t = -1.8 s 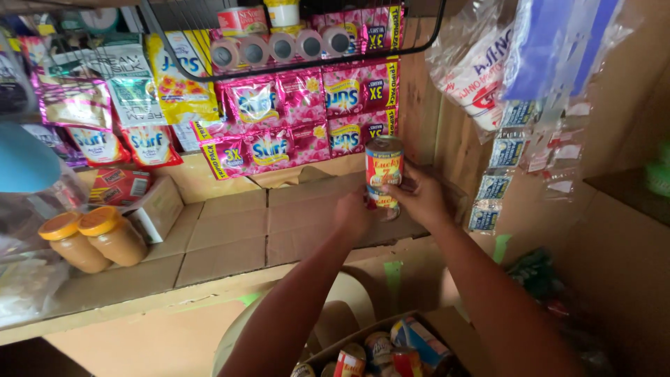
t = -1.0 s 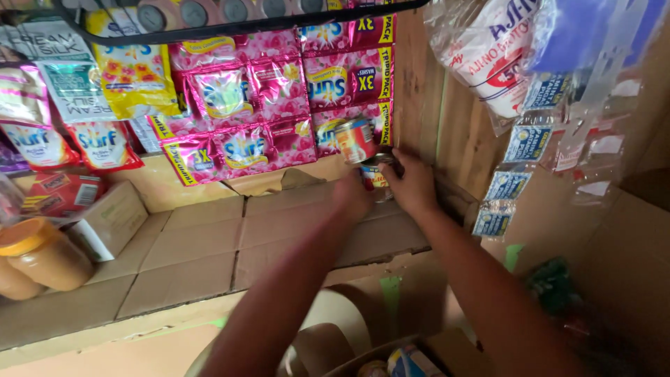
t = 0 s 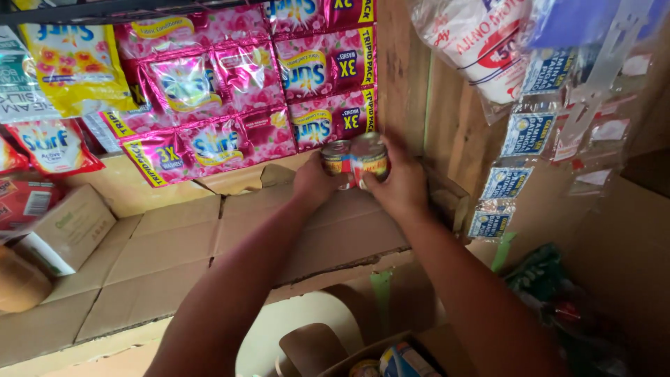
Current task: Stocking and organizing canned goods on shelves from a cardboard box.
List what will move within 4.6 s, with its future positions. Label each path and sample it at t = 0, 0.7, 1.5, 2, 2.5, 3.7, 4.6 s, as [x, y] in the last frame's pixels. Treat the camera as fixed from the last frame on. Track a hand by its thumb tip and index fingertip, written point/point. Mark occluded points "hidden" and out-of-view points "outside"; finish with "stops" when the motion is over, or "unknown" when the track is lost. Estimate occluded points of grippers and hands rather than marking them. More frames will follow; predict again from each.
Lucky 7 can: [337, 162] [358, 156] [359, 155] [359, 152] [361, 152] [365, 155] hidden
Lucky 7 can: [370, 159] [356, 119] [362, 117] [364, 116] [361, 117] [369, 114] hidden
left hand: [351, 179]/[327, 157] [366, 168]/[352, 151] [368, 172]/[356, 149] [366, 168]/[350, 147] [368, 169]/[357, 151] [369, 185]/[362, 173] outside
right hand: [363, 176]/[385, 132] [357, 130]/[373, 86] [361, 134]/[380, 93] [366, 137]/[357, 118] [371, 143]/[358, 119] [365, 158]/[364, 156] outside

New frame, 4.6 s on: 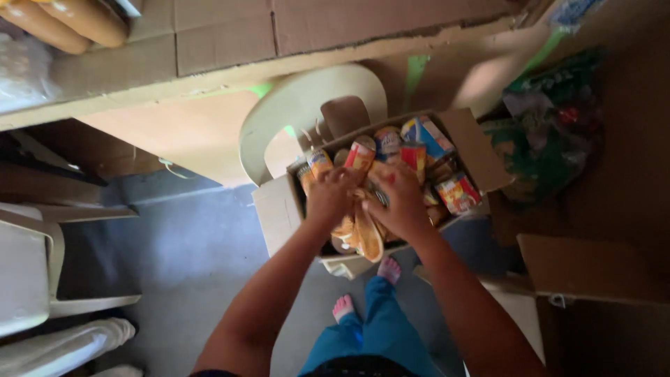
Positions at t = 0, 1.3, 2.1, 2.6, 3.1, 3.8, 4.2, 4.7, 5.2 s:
Lucky 7 can: hidden [401, 181] [368, 177] [344, 170] [340, 160] [376, 185] [397, 199] [393, 130] outside
orange cloth: [361, 230] [466, 149] [396, 161] [363, 173] [385, 167] [431, 198] [430, 185] [402, 187] [402, 187]
left hand: [354, 194]/[354, 176] [412, 196]/[398, 159] [393, 196]/[377, 141] [372, 198]/[355, 140] [361, 185]/[338, 144] [396, 191]/[371, 166] [378, 180]/[401, 175] [402, 125]/[375, 96] [417, 3]/outside
right hand: [368, 203]/[374, 176] [447, 157]/[458, 144] [386, 187]/[383, 152] [356, 186]/[350, 160] [382, 175]/[386, 166] [434, 191]/[425, 186] [430, 195]/[428, 177] [421, 149]/[425, 122] [399, 28]/outside

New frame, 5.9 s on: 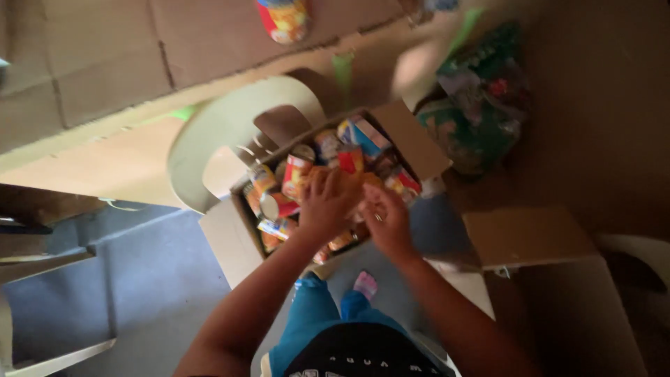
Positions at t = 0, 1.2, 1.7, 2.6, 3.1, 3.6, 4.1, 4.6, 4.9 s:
Lucky 7 can: [284, 18] [284, 18] [284, 18] [284, 18] [284, 18] [284, 18] [284, 18] outside outside
Lucky 7 can: hidden hidden [345, 222] hidden hidden [274, 235] [273, 207] outside outside
orange cloth: [351, 188] [402, 182] [394, 155] [303, 240] [298, 244] [343, 192] [352, 199] stops
left hand: [354, 211]/[359, 174] [411, 217]/[401, 184] [364, 233]/[322, 161] [336, 261]/[306, 211] [333, 259]/[313, 218] [261, 204]/[287, 191] [291, 193]/[274, 149] [264, 37]/outside [270, 20]/outside
right hand: [363, 200]/[368, 181] [390, 200]/[416, 168] [393, 177]/[376, 165] [305, 254]/[303, 224] [299, 257]/[297, 237] [330, 221]/[343, 177] [305, 210]/[296, 159] outside outside

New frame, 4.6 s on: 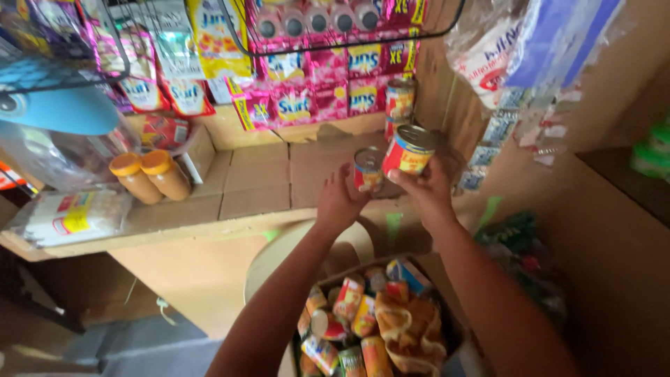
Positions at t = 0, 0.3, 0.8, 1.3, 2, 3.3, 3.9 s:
Lucky 7 can: [367, 170] [367, 171] [371, 175] [377, 158] [374, 140] [372, 129] [374, 129]
Lucky 7 can: [407, 153] [381, 141] [376, 141] [383, 125] [377, 109] stops
left hand: [372, 193]/[349, 164] [374, 188]/[352, 158] [376, 184]/[355, 154] [382, 167]/[363, 143] [376, 148]/[363, 132] [374, 139]/[349, 111] [374, 154]/[363, 140]
right hand: [392, 174]/[404, 152] [368, 158]/[383, 135] [363, 161]/[380, 127] [371, 146]/[387, 123] [369, 129]/[392, 111] [376, 139]/[384, 117] [381, 151]/[382, 137]

